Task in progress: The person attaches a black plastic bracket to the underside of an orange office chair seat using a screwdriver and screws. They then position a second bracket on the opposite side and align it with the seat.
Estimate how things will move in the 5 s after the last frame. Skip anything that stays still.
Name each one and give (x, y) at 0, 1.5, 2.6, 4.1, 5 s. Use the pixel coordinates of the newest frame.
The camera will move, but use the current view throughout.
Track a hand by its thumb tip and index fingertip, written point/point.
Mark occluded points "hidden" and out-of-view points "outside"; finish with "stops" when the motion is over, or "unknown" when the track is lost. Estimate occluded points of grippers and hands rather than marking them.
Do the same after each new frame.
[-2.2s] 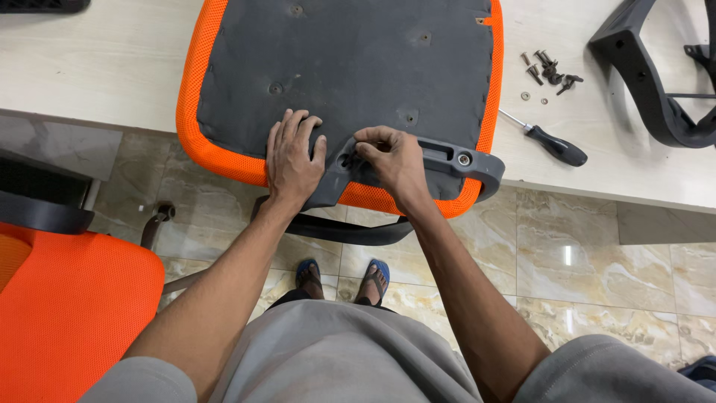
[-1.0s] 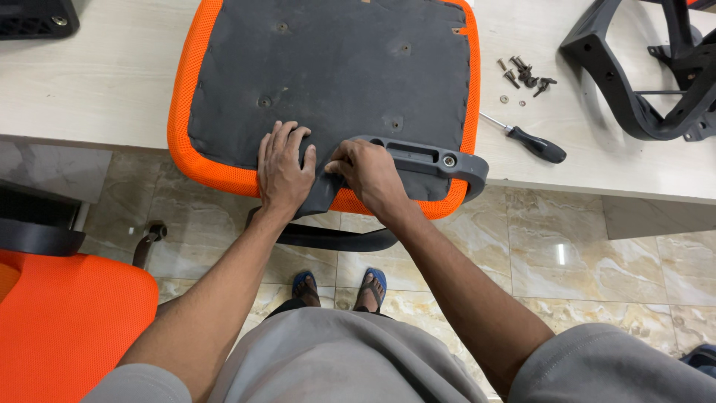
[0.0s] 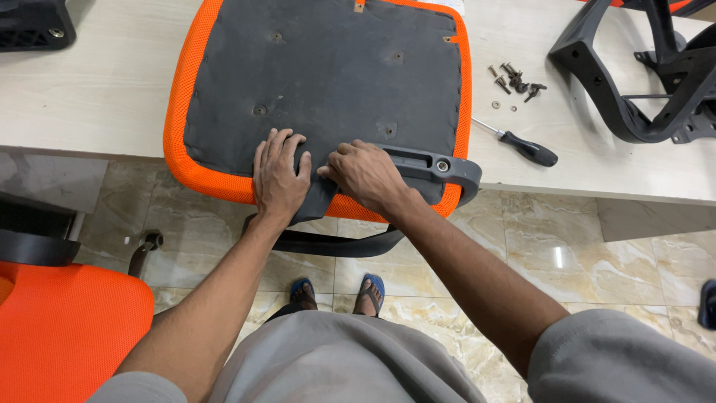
left hand: (307, 155)/(300, 138) (306, 154)/(299, 137) (307, 154)/(299, 137) (293, 137)/(289, 118) (289, 127)/(286, 113)
right hand: (323, 174)/(342, 175) (311, 168)/(339, 179) (317, 178)/(328, 162) (320, 178)/(333, 157) (341, 188)/(356, 181)

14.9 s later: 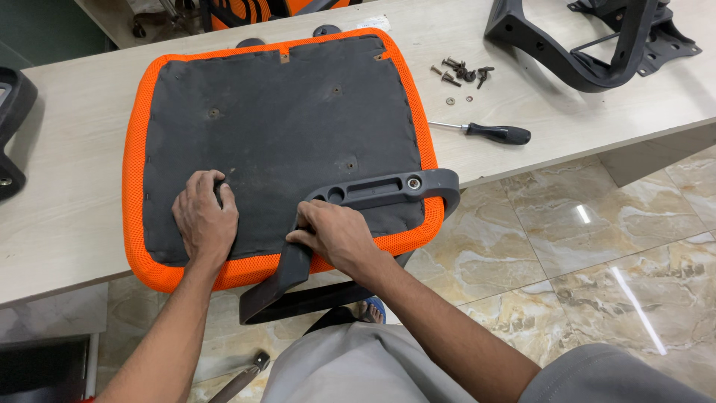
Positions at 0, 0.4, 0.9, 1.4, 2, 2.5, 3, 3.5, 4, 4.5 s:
right hand: (291, 238)/(308, 231) (295, 237)/(309, 229) (296, 241)/(301, 224) (298, 235)/(301, 227) (301, 238)/(297, 222) (295, 234)/(299, 226) (296, 239)/(306, 229) (293, 242)/(291, 232) (292, 240)/(299, 230) (333, 199)/(329, 187)

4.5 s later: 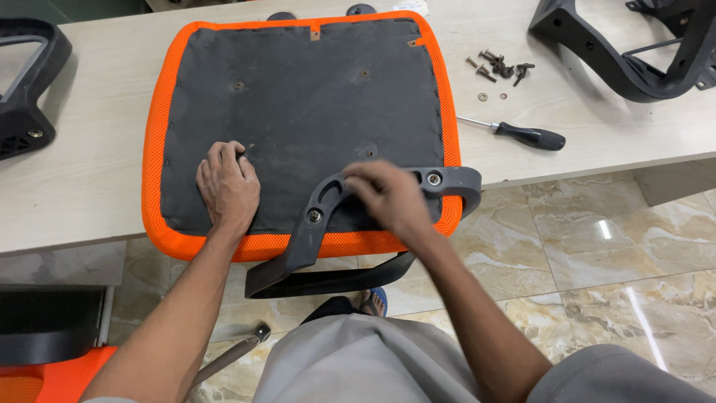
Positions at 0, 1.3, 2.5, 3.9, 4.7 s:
black-handled screwdriver: (511, 131) (340, 177) (317, 160) (300, 157) (281, 153)
left hand: (244, 161)/(240, 151) (296, 183)/(288, 153) (274, 177)/(279, 167) (309, 204)/(310, 181) (319, 212)/(313, 211)
right hand: (350, 184)/(348, 172) (355, 173)/(360, 152) (296, 133)/(309, 122) (277, 153)/(290, 79) (248, 161)/(247, 107)

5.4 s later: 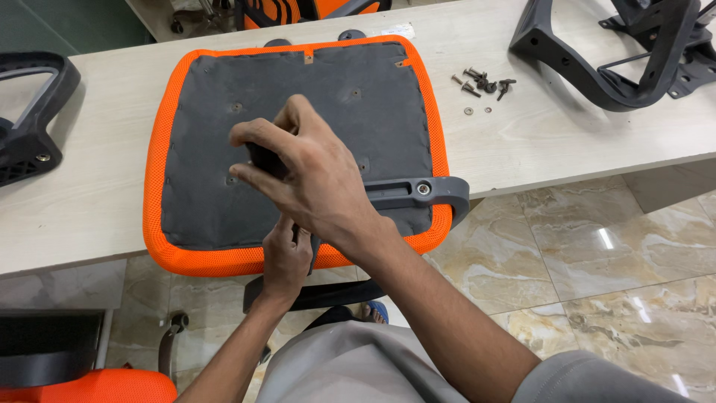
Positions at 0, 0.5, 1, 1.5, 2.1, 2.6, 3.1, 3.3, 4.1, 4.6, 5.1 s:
black-handled screwdriver: (275, 170) (280, 169) (265, 171) (256, 180) (278, 174) (280, 165) (262, 182) (276, 167) (271, 163) (274, 177) (273, 169)
left hand: (309, 223)/(307, 210) (307, 221)/(309, 212) (303, 224)/(303, 216) (305, 226)/(305, 222) (312, 223)/(307, 205) (310, 223)/(309, 208) (316, 232)/(309, 228) (312, 228)/(307, 212) (312, 227)/(301, 206) stops
right hand: (239, 178)/(240, 140) (234, 182)/(247, 135) (231, 175)/(219, 128) (235, 187)/(217, 138) (239, 180)/(256, 136) (242, 167)/(235, 124) (230, 192)/(214, 149) (239, 173)/(238, 131) (235, 168)/(223, 134) (231, 179)/(224, 144) (235, 179)/(237, 141)

